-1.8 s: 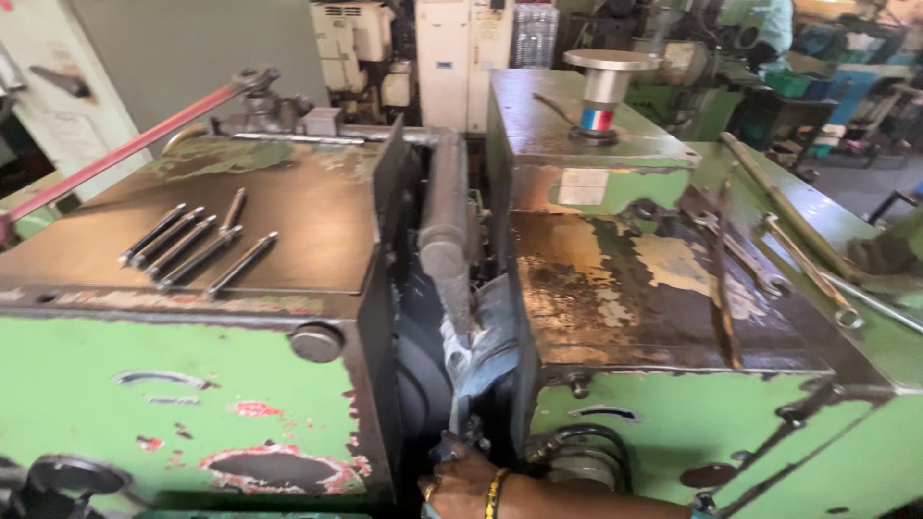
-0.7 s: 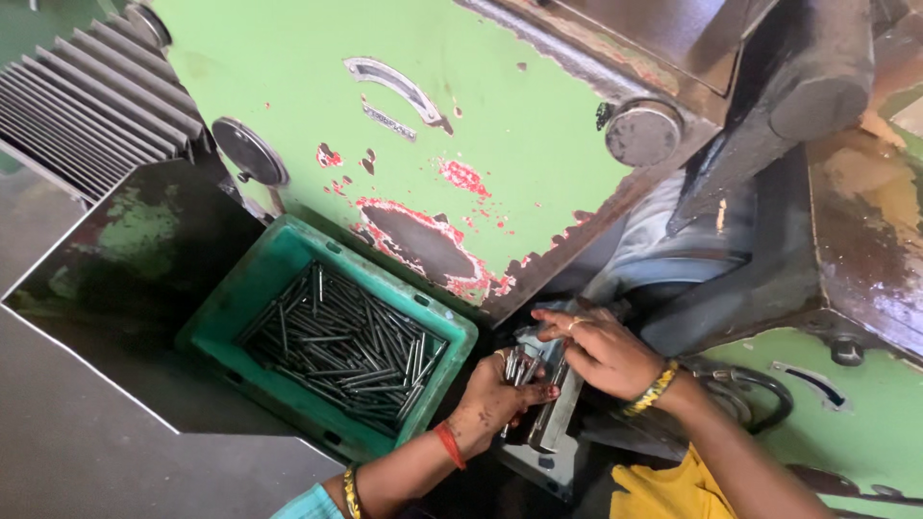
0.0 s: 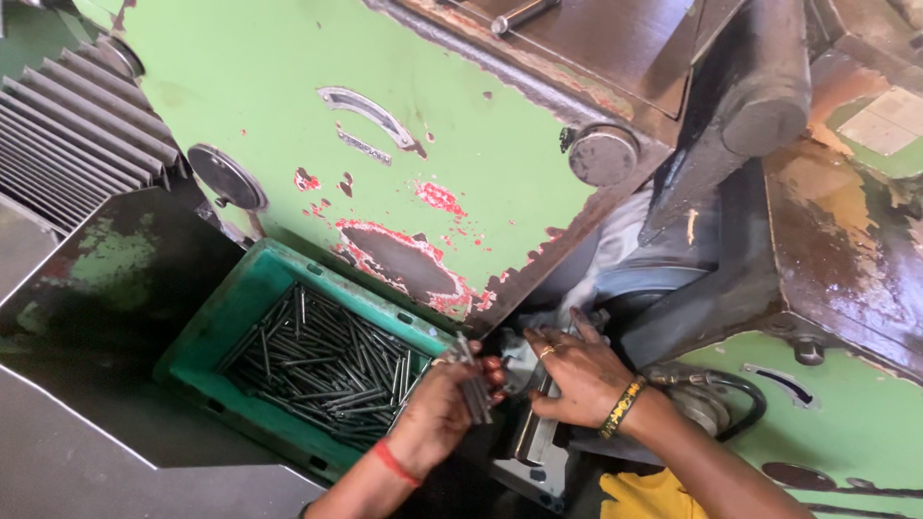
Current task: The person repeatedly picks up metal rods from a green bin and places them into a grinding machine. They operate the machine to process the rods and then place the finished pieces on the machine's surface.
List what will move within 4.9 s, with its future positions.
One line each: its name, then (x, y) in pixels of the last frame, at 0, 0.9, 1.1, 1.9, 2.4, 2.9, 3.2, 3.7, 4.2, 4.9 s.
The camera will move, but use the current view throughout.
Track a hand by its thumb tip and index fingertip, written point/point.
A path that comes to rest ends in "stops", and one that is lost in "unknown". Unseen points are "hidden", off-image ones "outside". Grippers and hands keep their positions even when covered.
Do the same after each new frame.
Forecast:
bunch of metal rods: (472, 379) (438, 399) (487, 413) (513, 362) (502, 367) (476, 375) (497, 405) (505, 392) (509, 367) (490, 371)
left hand: (471, 364)/(477, 349) (439, 388)/(447, 376) (502, 412)/(505, 402) (533, 376)/(530, 366) (515, 357)/(518, 342) (475, 365)/(493, 359) (508, 405)/(513, 398) (530, 407)/(526, 405) (535, 389)/(530, 377) (494, 367)/(509, 356)
right hand: (535, 400)/(535, 327) (543, 370)/(528, 340) (545, 360)/(529, 332) (532, 418)/(529, 307) (535, 404)/(534, 312) (538, 386)/(533, 318) (541, 375)/(533, 321) (547, 357)/(529, 321) (537, 389)/(536, 304) (539, 391)/(538, 315)

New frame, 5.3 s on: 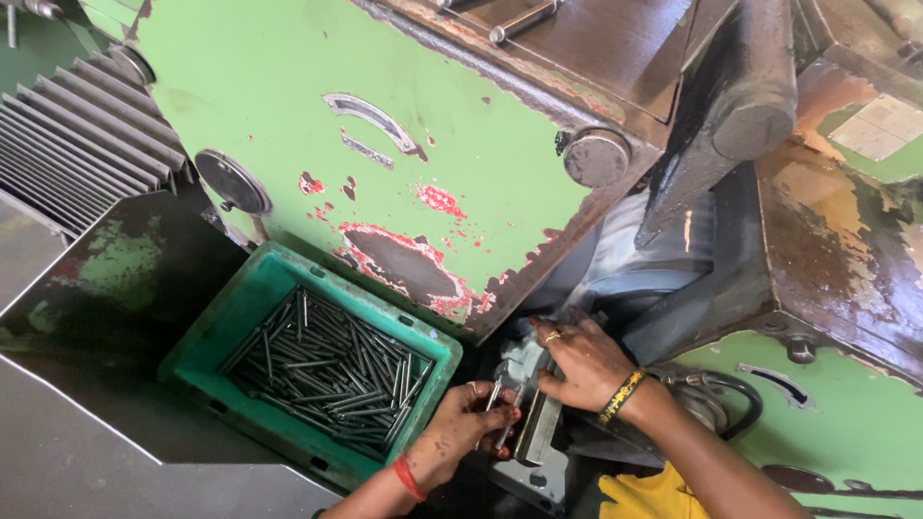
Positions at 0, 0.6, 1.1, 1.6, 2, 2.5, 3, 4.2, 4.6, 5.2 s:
bunch of metal rods: (499, 411) (509, 387) (512, 360) (485, 364) (500, 398) (525, 416) hidden hidden hidden hidden
left hand: (511, 410)/(514, 404) (537, 402)/(530, 403) (531, 379)/(530, 369) (501, 393)/(493, 347) (498, 417)/(504, 389) (523, 430)/(521, 412) (515, 405)/(530, 379) (348, 386)/(346, 366) (381, 419)/(382, 400) (378, 415)/(382, 396)
right hand: (541, 379)/(537, 318) (549, 358)/(533, 319) (534, 417)/(526, 314) (536, 397)/(529, 318) (541, 382)/(532, 314) (547, 367)/(533, 316) (555, 356)/(535, 314) (556, 363)/(531, 311) (564, 349)/(548, 332) (559, 343)/(538, 315)

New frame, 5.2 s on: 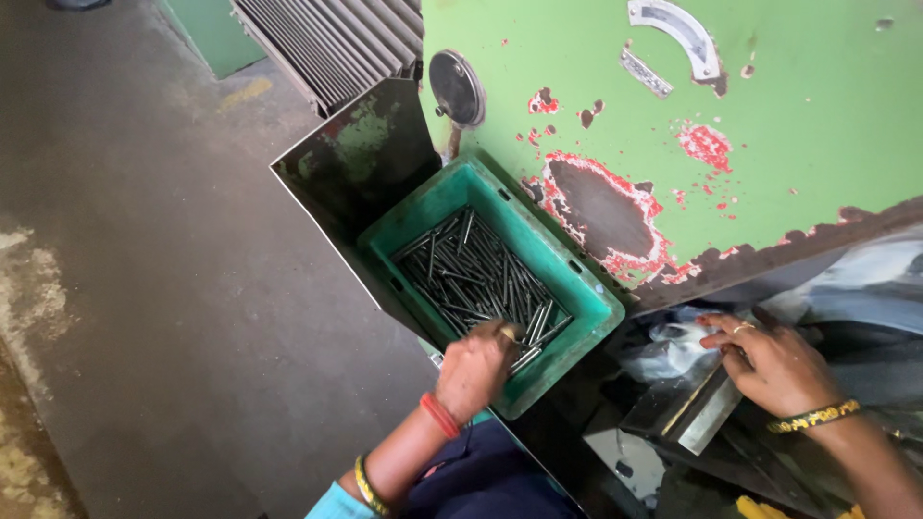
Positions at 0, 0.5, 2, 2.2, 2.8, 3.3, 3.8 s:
bunch of metal rods: hidden hidden hidden hidden hidden (537, 312) (633, 383)
left hand: (511, 348)/(518, 333) (516, 322)/(516, 318) (590, 343)/(604, 329) (511, 331)/(514, 326) (508, 333)/(508, 318) (542, 302)/(545, 294) (645, 390)/(645, 389)
right hand: (718, 350)/(702, 313) (715, 344)/(694, 312) (675, 406)/(671, 333) (683, 403)/(677, 341) (685, 383)/(680, 331) (697, 373)/(689, 333) (702, 361)/(688, 329)

